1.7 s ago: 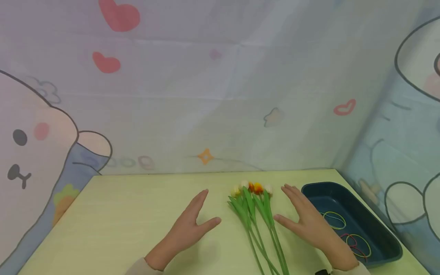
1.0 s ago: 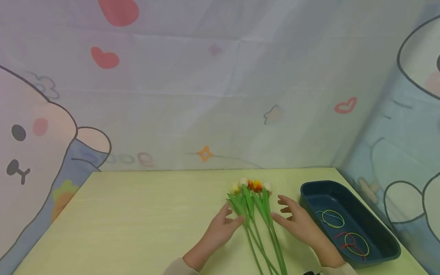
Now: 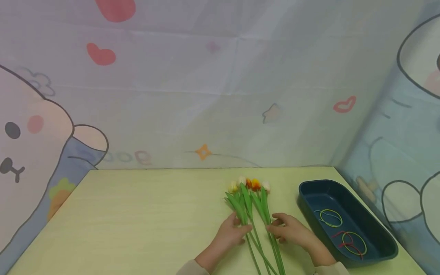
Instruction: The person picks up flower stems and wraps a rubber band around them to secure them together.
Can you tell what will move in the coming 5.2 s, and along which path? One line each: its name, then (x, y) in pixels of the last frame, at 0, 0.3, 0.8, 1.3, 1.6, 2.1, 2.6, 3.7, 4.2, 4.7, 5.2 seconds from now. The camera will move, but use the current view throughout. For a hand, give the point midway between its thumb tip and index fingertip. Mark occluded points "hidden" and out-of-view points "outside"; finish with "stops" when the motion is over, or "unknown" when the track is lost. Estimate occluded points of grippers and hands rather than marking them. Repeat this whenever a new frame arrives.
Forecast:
bunch of tulips: (254, 215) (254, 215) (254, 215) (254, 215) (253, 215) (249, 217) (248, 216) (242, 202) (232, 197) (229, 197) (230, 192)
left hand: (243, 212) (247, 216) (249, 219) (249, 222) (248, 223) (244, 223) (244, 223) (238, 206) (229, 201) (227, 201) (228, 193)
right hand: (265, 215) (263, 218) (261, 222) (257, 222) (257, 222) (253, 222) (252, 221) (247, 211) (236, 224) (234, 233) (234, 226)

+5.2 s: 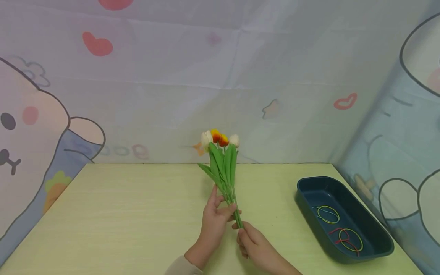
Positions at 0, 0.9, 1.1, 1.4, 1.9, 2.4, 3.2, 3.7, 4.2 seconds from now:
bunch of tulips: (228, 188) (222, 186) (221, 186) (220, 186) (219, 187) (213, 188) (210, 193) stops
left hand: (226, 189) (234, 197) (232, 198) (232, 198) (229, 198) (227, 200) (227, 204) (225, 202) (225, 202)
right hand: (232, 222) (228, 222) (228, 222) (229, 224) (229, 229) (232, 229) (233, 237) (257, 216) (309, 198)

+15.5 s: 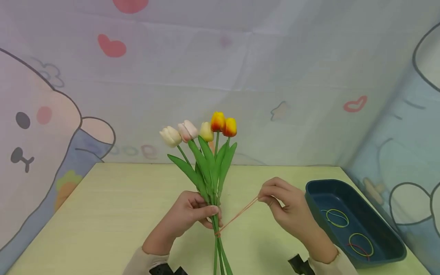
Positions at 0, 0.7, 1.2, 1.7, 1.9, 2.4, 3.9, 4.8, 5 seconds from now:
bunch of tulips: (210, 188) (193, 179) (182, 173) (198, 178) (203, 180) (201, 184) (192, 176) (196, 182) (195, 182)
red rubber band: (235, 218) (216, 207) (210, 212) (227, 212) (232, 212) (227, 213) (224, 213) (226, 217) (227, 216)
left hand: (218, 206) (205, 185) (206, 181) (213, 191) (216, 194) (211, 191) (210, 188) (207, 186) (206, 186)
right hand: (254, 195) (218, 217) (201, 236) (240, 212) (251, 205) (242, 206) (238, 220) (254, 234) (255, 235)

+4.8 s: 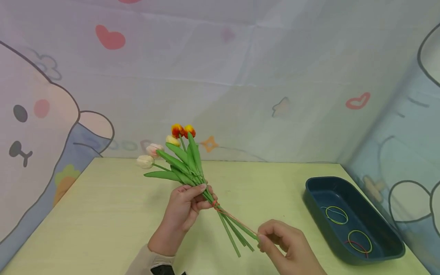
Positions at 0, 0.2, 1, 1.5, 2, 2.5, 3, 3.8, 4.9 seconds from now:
bunch of tulips: (196, 179) (195, 179) (192, 179) (206, 184) (224, 194) (221, 198) (221, 199) (200, 205) hidden
red rubber band: (227, 214) (227, 213) (225, 209) (229, 220) (237, 231) (232, 239) (228, 242) (201, 247) hidden
left hand: (207, 183) (206, 183) (204, 181) (217, 188) (232, 202) (229, 209) (228, 213) (207, 218) unknown
right hand: (254, 232) (256, 232) (255, 231) (246, 229) (238, 226) (236, 235) (238, 238) (313, 212) unknown

